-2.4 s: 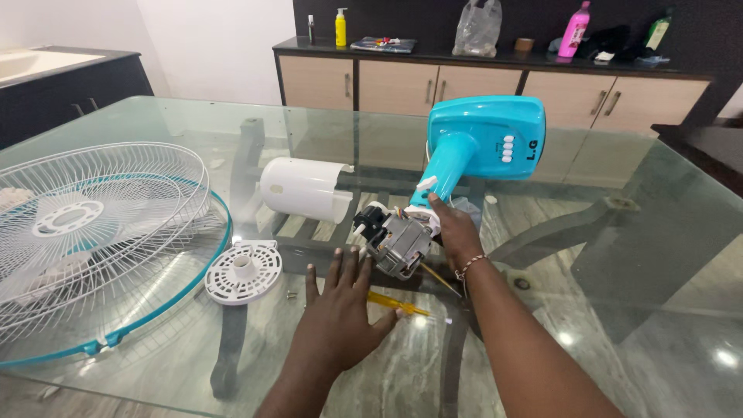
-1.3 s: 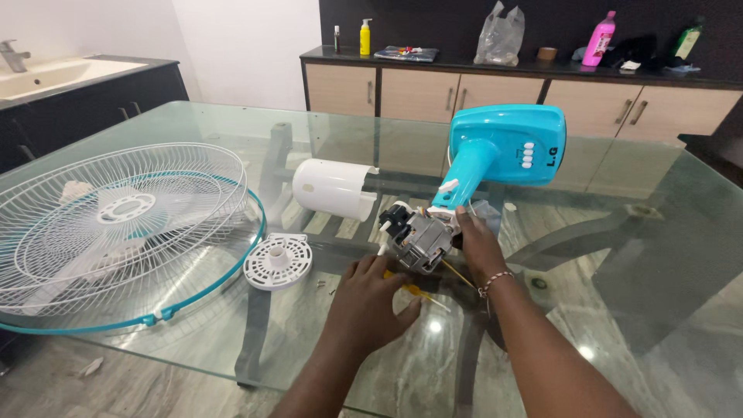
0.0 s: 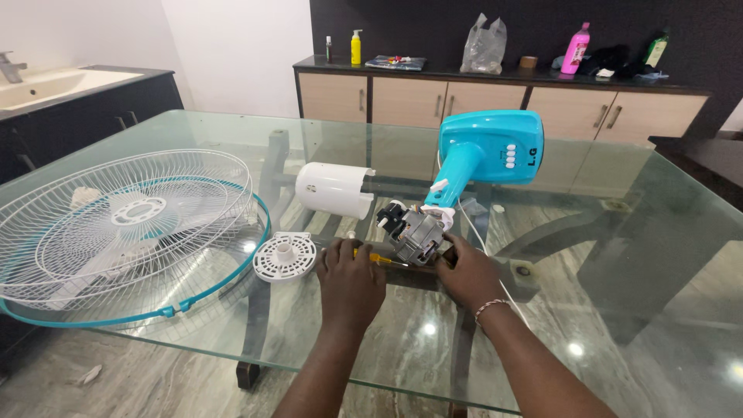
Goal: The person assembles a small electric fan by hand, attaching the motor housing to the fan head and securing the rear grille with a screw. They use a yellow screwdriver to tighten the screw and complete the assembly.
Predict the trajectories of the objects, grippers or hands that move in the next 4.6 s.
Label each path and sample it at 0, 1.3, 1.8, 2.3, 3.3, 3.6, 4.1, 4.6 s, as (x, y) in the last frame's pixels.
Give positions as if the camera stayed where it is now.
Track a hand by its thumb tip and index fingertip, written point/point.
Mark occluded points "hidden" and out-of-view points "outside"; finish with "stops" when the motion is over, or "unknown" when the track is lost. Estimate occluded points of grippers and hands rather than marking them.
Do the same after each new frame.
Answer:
teal fan body with motor: (455, 176) (454, 164) (458, 161) (455, 158) (459, 157) stops
white cylindrical motor housing: (333, 189) (332, 185) (351, 183) (372, 183) (391, 191) stops
left hand: (376, 266)/(368, 247) (357, 204)/(330, 182) (354, 201)/(328, 176) (374, 213)/(356, 179) (399, 223)/(378, 182) (394, 199)/(356, 172) (405, 222)/(360, 170) (400, 212)/(362, 169)
right hand: (437, 262)/(444, 236) (434, 252)/(436, 217) (423, 234)/(434, 208) (419, 229)/(427, 196) (420, 227)/(428, 198) (422, 226)/(430, 204) (419, 226)/(430, 201) (418, 223)/(432, 192)

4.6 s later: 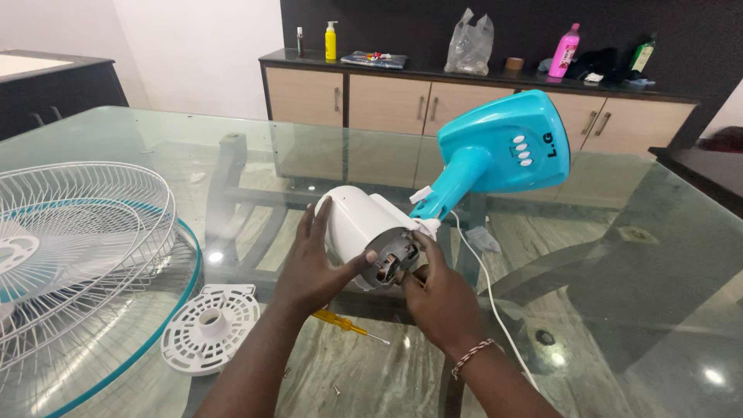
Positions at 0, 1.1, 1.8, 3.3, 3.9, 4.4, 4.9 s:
teal fan body with motor: (455, 181) (457, 184) (433, 189) (408, 189) (397, 180) (374, 179) (389, 181)
white cylindrical motor housing: (363, 230) (356, 222) (308, 216) (311, 224) (315, 210) (306, 199) (322, 211)
left hand: (374, 258)/(324, 197) (359, 252)/(329, 199) (277, 232)/(262, 224) (327, 247)/(322, 231) (343, 250)/(341, 237) (355, 255)/(357, 228) (353, 256)/(362, 229)
right hand: (398, 273)/(416, 230) (422, 266)/(428, 232) (409, 281)/(408, 240) (442, 250)/(481, 203) (416, 220)/(412, 193) (357, 244)/(346, 182) (379, 241)/(375, 193)

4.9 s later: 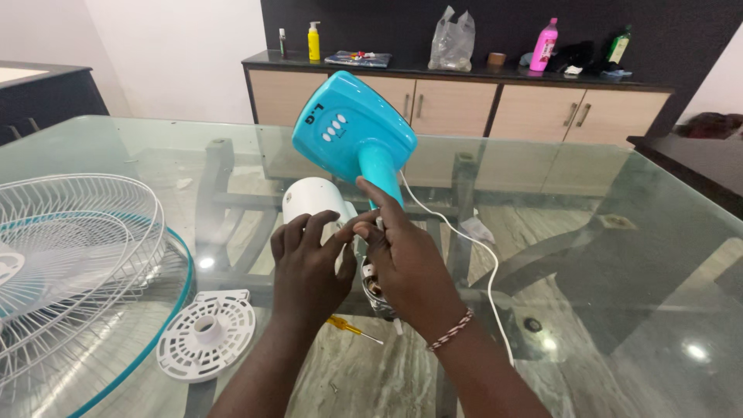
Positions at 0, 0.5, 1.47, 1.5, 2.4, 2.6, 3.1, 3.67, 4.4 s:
teal fan body with motor: (378, 174) (380, 180) (380, 190) (381, 191) (336, 217) (324, 218) (319, 210) (330, 203) (390, 195)
white cylindrical motor housing: (316, 208) (322, 223) (261, 283) stops
white round slotted motor cover: (206, 334) (206, 334) (221, 325) (223, 325) (234, 323) (230, 322) (231, 318) stops
left hand: (346, 249)/(355, 222) (349, 261)/(351, 249) (237, 331)/(200, 307) (237, 330)/(203, 308) (232, 324)/(215, 310) (230, 323)/(211, 310) (229, 321)/(210, 303) stops
right hand: (371, 234)/(365, 187) (369, 220)/(360, 222) (367, 226)/(365, 236) (366, 225)/(365, 236) (385, 341)/(391, 303) (388, 331)/(390, 295) (374, 351)/(370, 290) (366, 359)/(370, 288) (396, 301)/(425, 256)

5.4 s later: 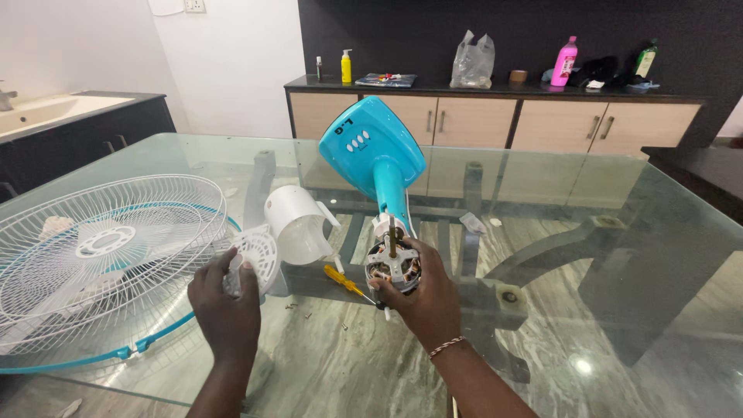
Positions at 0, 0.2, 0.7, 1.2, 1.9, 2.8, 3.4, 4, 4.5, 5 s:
teal fan body with motor: (390, 188) (388, 186) (385, 166) (373, 168) (377, 181) (380, 190) (393, 189) stops
white round slotted motor cover: (252, 260) (312, 234) (380, 214) (393, 210) (381, 232) (387, 252) (412, 255) (400, 252) (384, 255) (393, 256)
left hand: (248, 268)/(235, 251) (303, 241)/(294, 220) (375, 219)/(373, 193) (387, 213)/(381, 189) (378, 233)/(366, 216) (391, 250)/(365, 247) (415, 285)/(390, 227) (420, 321)/(365, 227) (419, 295)/(403, 251) (418, 297)/(393, 246)
right hand: (369, 281)/(405, 240) (367, 282)/(404, 238) (368, 278)/(410, 240) (364, 280)/(402, 250) (376, 278)/(413, 246) (378, 292)/(431, 225) (396, 282)/(443, 230) (385, 293)/(424, 228) (392, 285)/(413, 232) (383, 295)/(407, 230)

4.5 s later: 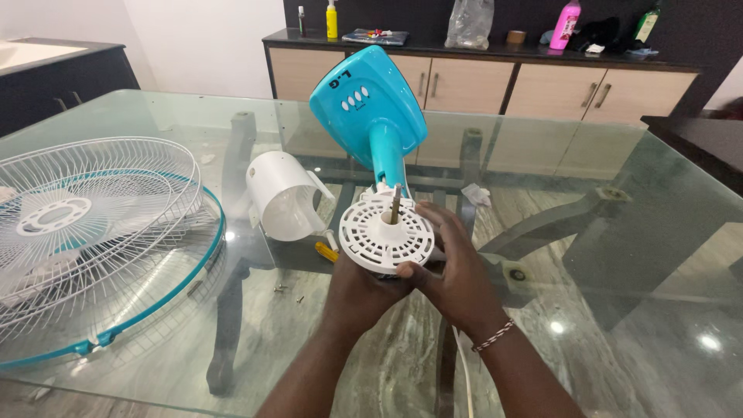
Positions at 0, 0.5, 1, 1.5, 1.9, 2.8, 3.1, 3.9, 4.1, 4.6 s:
teal fan body with motor: (388, 156) (394, 157) (396, 157) (392, 158) (393, 156) (393, 161) (388, 160) (379, 169) stops
left hand: (425, 277)/(408, 227) (424, 279)/(397, 222) (426, 285)/(410, 240) (424, 279)/(398, 220) (425, 283)/(395, 218) (425, 282)/(409, 224) (419, 279)/(404, 226) (423, 282)/(380, 225) (422, 281)/(380, 225) (421, 271)/(373, 218)
right hand: (396, 267)/(418, 205) (387, 279)/(414, 203) (386, 283)/(408, 213) (392, 285)/(409, 211) (390, 281)/(411, 209) (407, 275)/(430, 200) (459, 240)/(474, 217) (299, 296)/(298, 302) (302, 298)/(304, 305) (299, 298)/(298, 305)

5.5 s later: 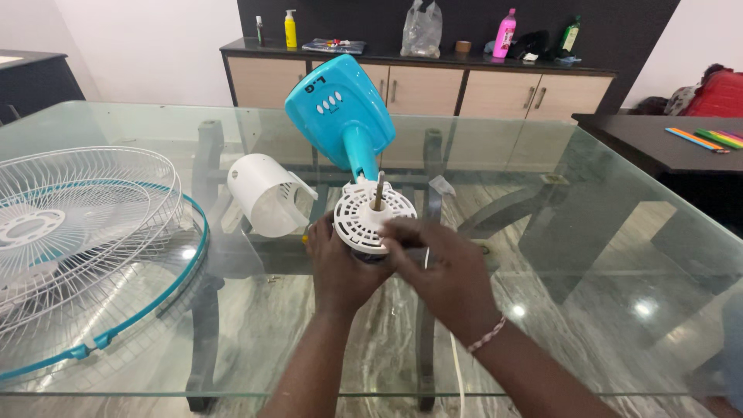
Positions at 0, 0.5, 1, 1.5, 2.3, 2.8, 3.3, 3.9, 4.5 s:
small metal screw: hidden (383, 215) (392, 216) (411, 207) (383, 219) (383, 220) (383, 223) (383, 226) (386, 230)
left hand: (399, 255)/(360, 214) (396, 252)/(360, 207) (398, 255)/(368, 207) (399, 255)/(379, 214) (400, 258)/(372, 208) (399, 259)/(372, 210) (398, 257)/(368, 209) (400, 257)/(372, 209) (400, 257)/(374, 212)
right hand: (388, 249)/(392, 227) (388, 226)/(395, 206) (397, 231)/(398, 211) (422, 189)/(413, 189) (395, 229)/(391, 217) (399, 233)/(387, 218) (394, 239)/(385, 208) (396, 238)/(391, 209) (406, 235)/(400, 211)

